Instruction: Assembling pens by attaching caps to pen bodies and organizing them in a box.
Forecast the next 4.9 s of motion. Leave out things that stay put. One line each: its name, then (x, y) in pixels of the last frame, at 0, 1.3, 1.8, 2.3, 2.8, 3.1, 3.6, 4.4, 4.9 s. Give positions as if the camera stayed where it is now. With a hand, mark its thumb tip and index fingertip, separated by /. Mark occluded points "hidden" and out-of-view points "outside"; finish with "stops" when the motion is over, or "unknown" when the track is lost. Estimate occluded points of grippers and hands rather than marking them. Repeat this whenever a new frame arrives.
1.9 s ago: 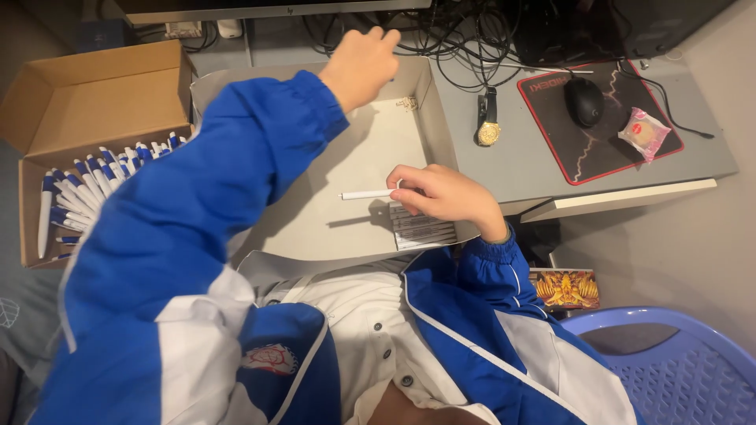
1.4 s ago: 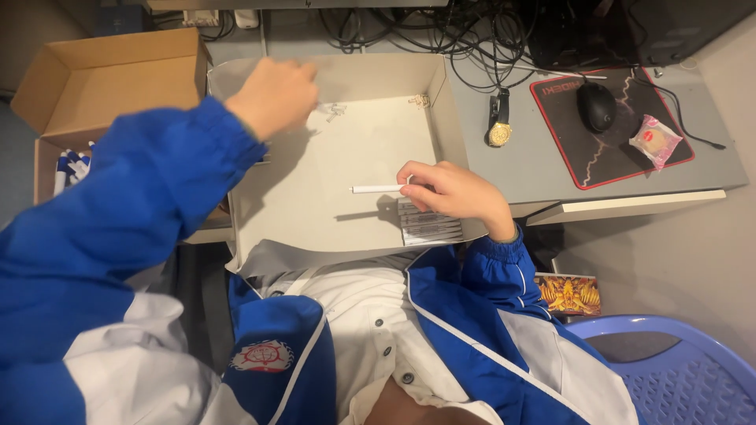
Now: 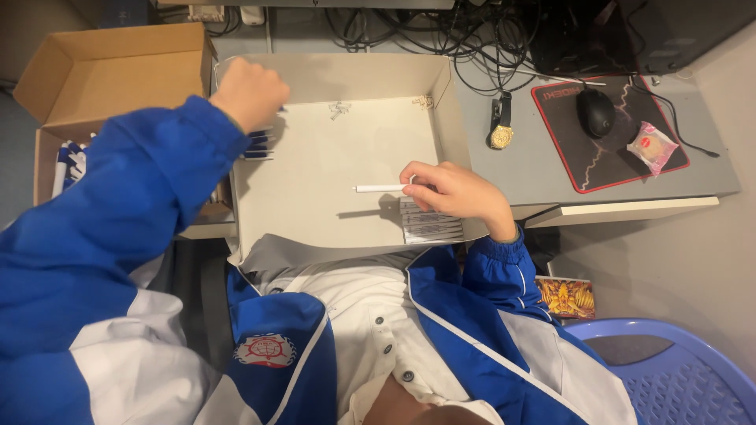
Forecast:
white pen barrel: (384, 188) (383, 187) (392, 191) (385, 201) (368, 202) hidden hidden hidden hidden
thin white ink refill: hidden hidden hidden hidden hidden (354, 191) (336, 190) (295, 224) hidden
left hand: (255, 93)/(261, 110) (305, 150)/(305, 138) (349, 197)/(352, 199) (352, 204)/(366, 201) (336, 202)/(346, 194) (320, 204)/(331, 198) (295, 200)/(299, 200) (263, 206)/(267, 215) (240, 224)/(248, 230)
right hand: (409, 188)/(408, 191) (408, 188)/(406, 192) (414, 189)/(406, 190) (383, 207)/(384, 187) (369, 204)/(348, 177) (370, 191)/(360, 185) (373, 182)/(370, 185) (349, 103)/(363, 101) (349, 101)/(357, 90)

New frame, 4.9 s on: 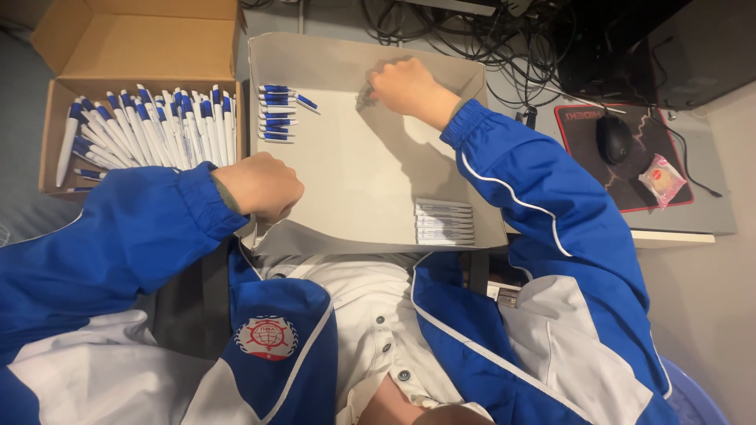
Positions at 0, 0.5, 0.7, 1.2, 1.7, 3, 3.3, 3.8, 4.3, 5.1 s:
white pen barrel: hidden hidden hidden (432, 172) (430, 191) (447, 200) (447, 200) hidden hidden hidden
white pen with blue cap: hidden hidden hidden hidden hidden (155, 110) (221, 144) (352, 196) (384, 201) (385, 195)
left hand: (256, 205)/(262, 212) (301, 199)/(282, 201) (292, 155)/(296, 145) (176, 152)/(147, 130) (176, 159)/(162, 165) (168, 145)/(176, 170) (262, 158)/(265, 151) (390, 209)/(406, 200) (340, 216)/(353, 196) (350, 200)/(359, 197)
right hand: (375, 93)/(384, 83) (388, 98)/(401, 96) (407, 122)/(403, 115) (420, 169)/(417, 169) (423, 190)/(421, 187) (432, 188)/(428, 184) (426, 182)/(424, 183) (410, 203)/(405, 204) (432, 198)/(428, 209) (429, 197)/(430, 206)

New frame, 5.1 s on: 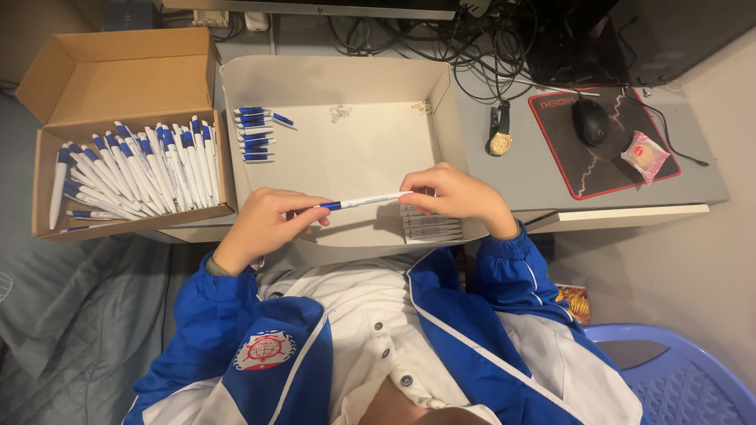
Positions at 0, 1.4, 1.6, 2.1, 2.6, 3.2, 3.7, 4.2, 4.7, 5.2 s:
right hand: (403, 198)/(406, 207) (401, 186)/(421, 208) (399, 185)/(426, 206) (400, 185)/(430, 202) (400, 186)/(430, 201) (401, 183)/(429, 198) (401, 181)/(425, 198) (401, 183)/(424, 201) (400, 185)/(415, 204) (401, 185)/(405, 201)

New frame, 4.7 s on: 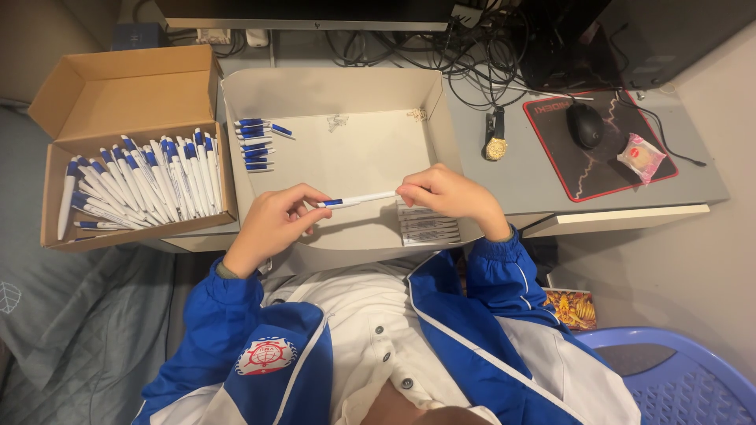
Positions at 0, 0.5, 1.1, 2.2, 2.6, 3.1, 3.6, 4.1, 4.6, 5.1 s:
right hand: (397, 189)/(413, 207) (398, 189)/(403, 205) (400, 193)/(397, 198) (399, 195)/(400, 194) (400, 189)/(400, 201) (399, 190)/(403, 207) (399, 194)/(400, 203) (399, 200)/(402, 198) stops

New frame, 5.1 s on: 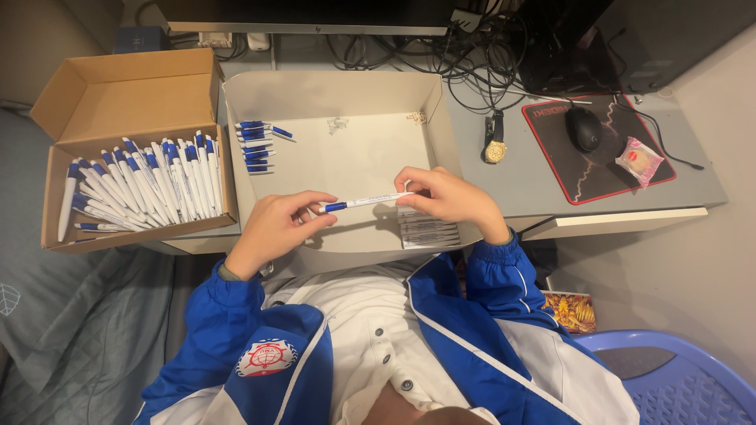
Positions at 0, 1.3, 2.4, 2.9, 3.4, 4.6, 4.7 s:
left hand: (330, 219)/(333, 202) (325, 217)/(332, 205) (325, 210)/(333, 209) (325, 207)/(332, 217) (328, 216)/(332, 199) (323, 215)/(330, 216) (324, 211)/(332, 217)

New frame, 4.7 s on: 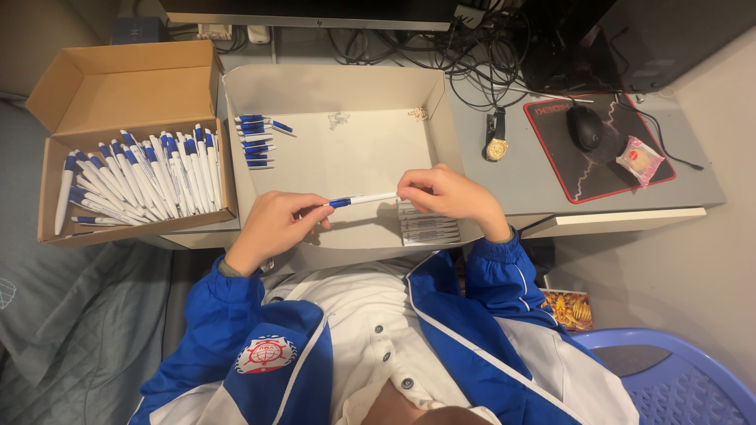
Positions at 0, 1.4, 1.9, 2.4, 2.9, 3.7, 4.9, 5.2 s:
left hand: (325, 207)/(333, 213) (328, 208)/(332, 197) (327, 211)/(333, 197) (327, 208)/(333, 201) (326, 210)/(335, 202) (325, 209)/(336, 205) (327, 209)/(339, 214) (327, 209)/(339, 216)

